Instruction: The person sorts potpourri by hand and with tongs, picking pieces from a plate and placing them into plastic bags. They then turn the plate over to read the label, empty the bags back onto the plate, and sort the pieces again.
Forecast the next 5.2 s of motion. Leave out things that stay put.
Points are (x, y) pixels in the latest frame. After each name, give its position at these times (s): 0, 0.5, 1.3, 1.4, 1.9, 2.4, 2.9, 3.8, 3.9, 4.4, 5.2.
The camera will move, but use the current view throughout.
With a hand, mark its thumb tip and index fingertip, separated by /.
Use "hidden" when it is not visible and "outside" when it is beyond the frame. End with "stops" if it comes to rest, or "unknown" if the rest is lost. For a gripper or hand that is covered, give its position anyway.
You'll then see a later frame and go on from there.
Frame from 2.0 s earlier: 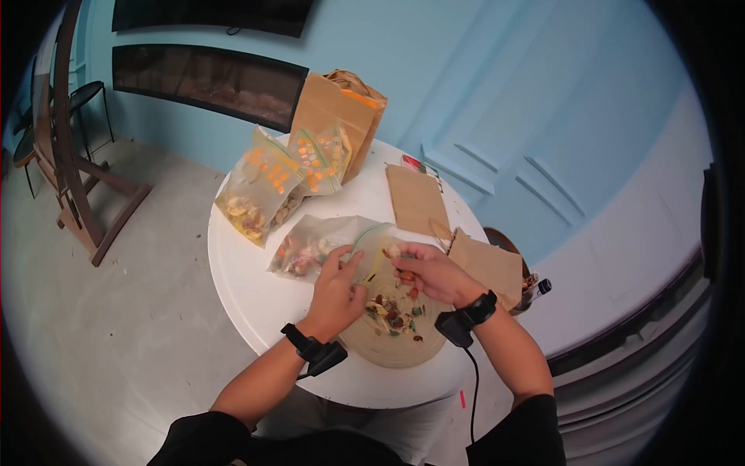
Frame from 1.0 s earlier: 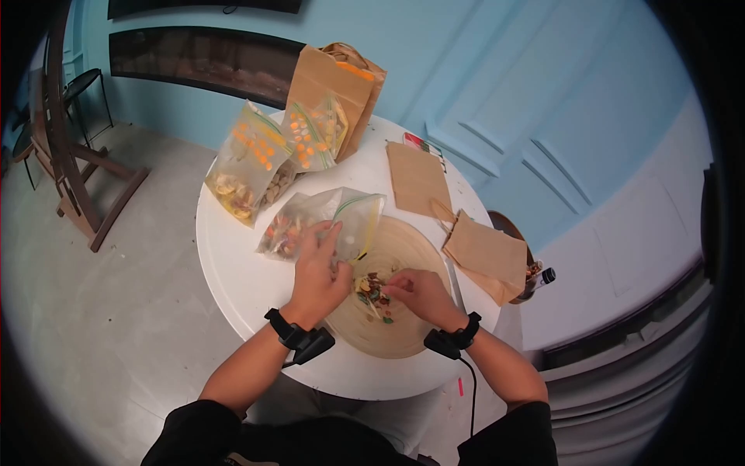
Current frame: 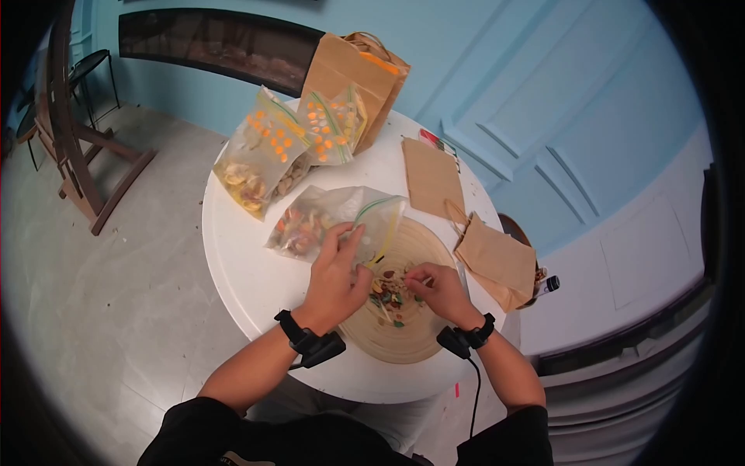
handful of potpourri pieces: hidden hidden hidden hidden (395, 291) (382, 296) (413, 256) (360, 253) (360, 253) (360, 253) hidden
handful of potpourri pieces: hidden hidden hidden hidden hidden hidden (390, 315) (391, 309) (384, 303) (398, 297) (365, 252)
right hand: (407, 285)/(408, 280) (409, 289)/(410, 282) (371, 114)/(369, 112) (381, 113)/(377, 109) (410, 302)/(425, 267) (372, 306)/(369, 292) (412, 251)/(408, 244) (375, 323)/(394, 286) (369, 316)/(378, 295) (396, 293)/(391, 290) (406, 256)/(409, 248)

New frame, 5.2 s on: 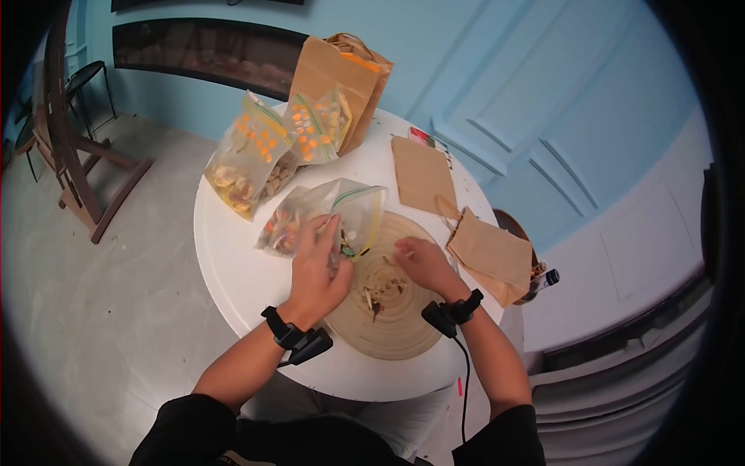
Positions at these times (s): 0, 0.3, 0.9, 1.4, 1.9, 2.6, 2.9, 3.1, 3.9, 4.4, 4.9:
right hand: (395, 252)/(398, 243) (367, 280)/(371, 277) (380, 265)/(382, 265) (368, 240)/(372, 236) (402, 274)/(406, 273) (376, 302)/(377, 297) (389, 285)/(386, 283) (388, 238)/(384, 232) (388, 316)/(392, 311) (375, 314)/(377, 295) (381, 312)/(383, 302)

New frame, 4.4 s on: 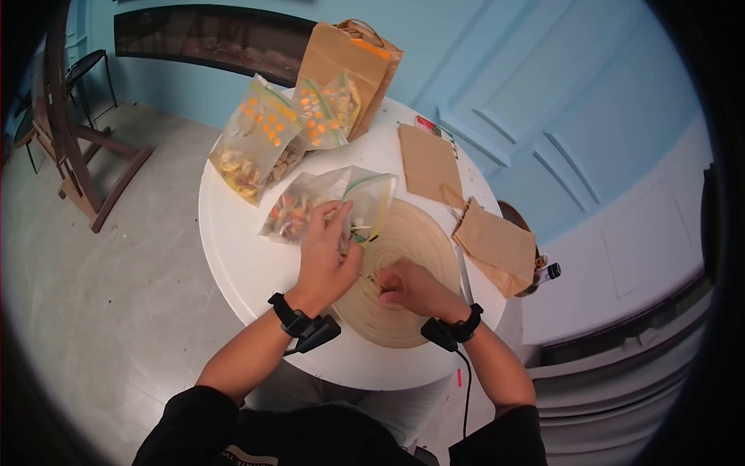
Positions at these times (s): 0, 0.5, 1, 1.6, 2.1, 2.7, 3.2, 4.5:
right hand: (382, 302)/(384, 282) (389, 300)/(390, 290) (387, 223)/(388, 215) (382, 279)/(385, 273) (373, 283)/(372, 278) (388, 302)/(398, 293) (393, 298)/(395, 295) (400, 306)/(404, 297)

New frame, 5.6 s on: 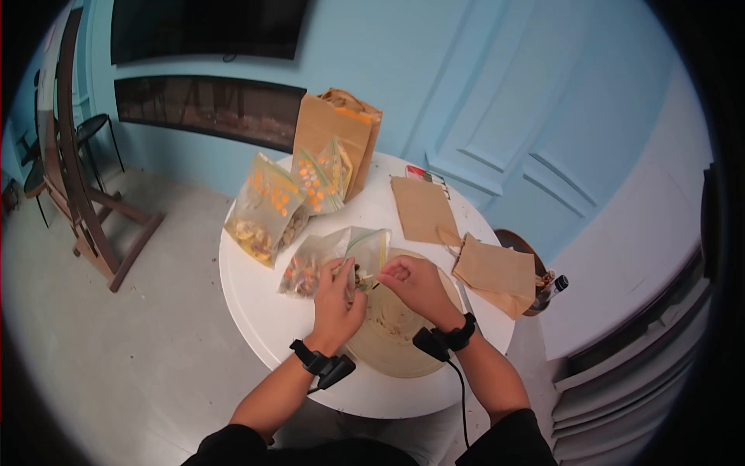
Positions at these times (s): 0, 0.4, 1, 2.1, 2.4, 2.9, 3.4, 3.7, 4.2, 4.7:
round bamboo plate: (402, 315) (402, 315) (402, 315) (402, 315) (402, 315) (402, 315) (395, 314) (395, 299) (406, 288) (405, 267)
clear zip bag of colorful potpourri: (334, 261) (329, 228) (344, 215) (373, 189) stops
left hand: (356, 291)/(350, 257) (353, 264)/(337, 231) (364, 179)/(350, 174) (376, 248)/(373, 224) (352, 276)/(338, 260) (345, 276)/(343, 284) (339, 268)/(346, 263) (332, 252)/(344, 252) (322, 248)/(347, 240) (322, 235)/(339, 247)
right hand: (379, 278)/(386, 275) (443, 292)/(441, 301) (469, 288)/(464, 293) (461, 287)/(457, 290) (463, 287)/(460, 290) (463, 290)/(462, 291) (459, 293)/(450, 291) (473, 287)/(451, 296) (479, 284)/(456, 292) (467, 292)/(452, 296)

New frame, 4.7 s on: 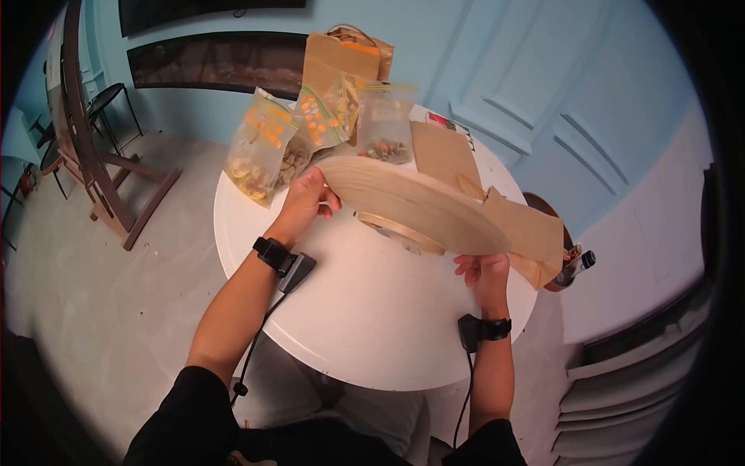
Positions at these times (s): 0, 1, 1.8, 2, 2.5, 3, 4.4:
round bamboo plate: (411, 207) (412, 181) (414, 180) (415, 179) (420, 178) (415, 220) (413, 230)
white fold-out paper label: hidden (391, 212) (391, 212) (391, 212) (391, 212) (391, 212) (396, 253)
left hand: (314, 165)/(338, 183) (320, 161)/(333, 185) (327, 165)/(336, 182) (330, 167)/(336, 183) (331, 169)/(339, 183) (335, 181)/(351, 180) (407, 317)/(391, 266)
right hand: (485, 246)/(467, 251) (504, 217)/(473, 240) (504, 219)/(473, 238) (503, 218)/(473, 239) (452, 255)/(453, 242) (512, 210)/(494, 202) (507, 249)/(493, 226)

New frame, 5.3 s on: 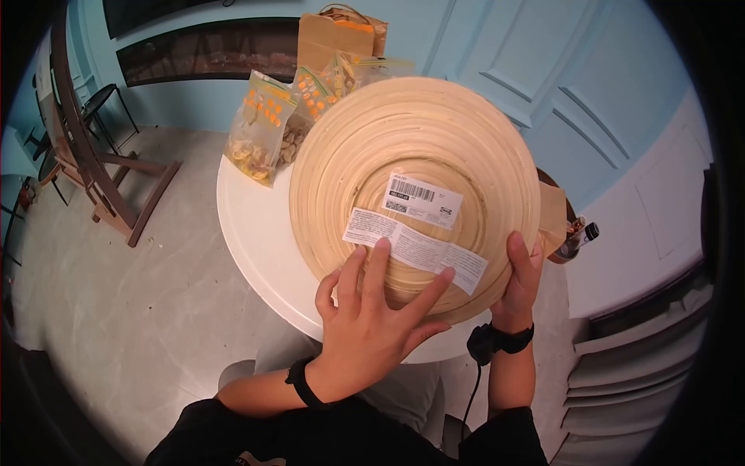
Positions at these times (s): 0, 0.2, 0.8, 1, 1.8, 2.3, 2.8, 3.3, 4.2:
white fold-out paper label: (413, 248) (413, 250) (406, 262) (407, 262) (410, 264) (412, 265) (395, 261) (393, 257) (343, 241)
left hand: (440, 325)/(443, 280) (441, 331)/(444, 283) (443, 341)/(455, 299) (444, 342)/(456, 301) (445, 343)/(454, 306) (444, 343)/(455, 308) (440, 342)/(429, 302) (418, 295)/(401, 265) (324, 248)/(318, 231)

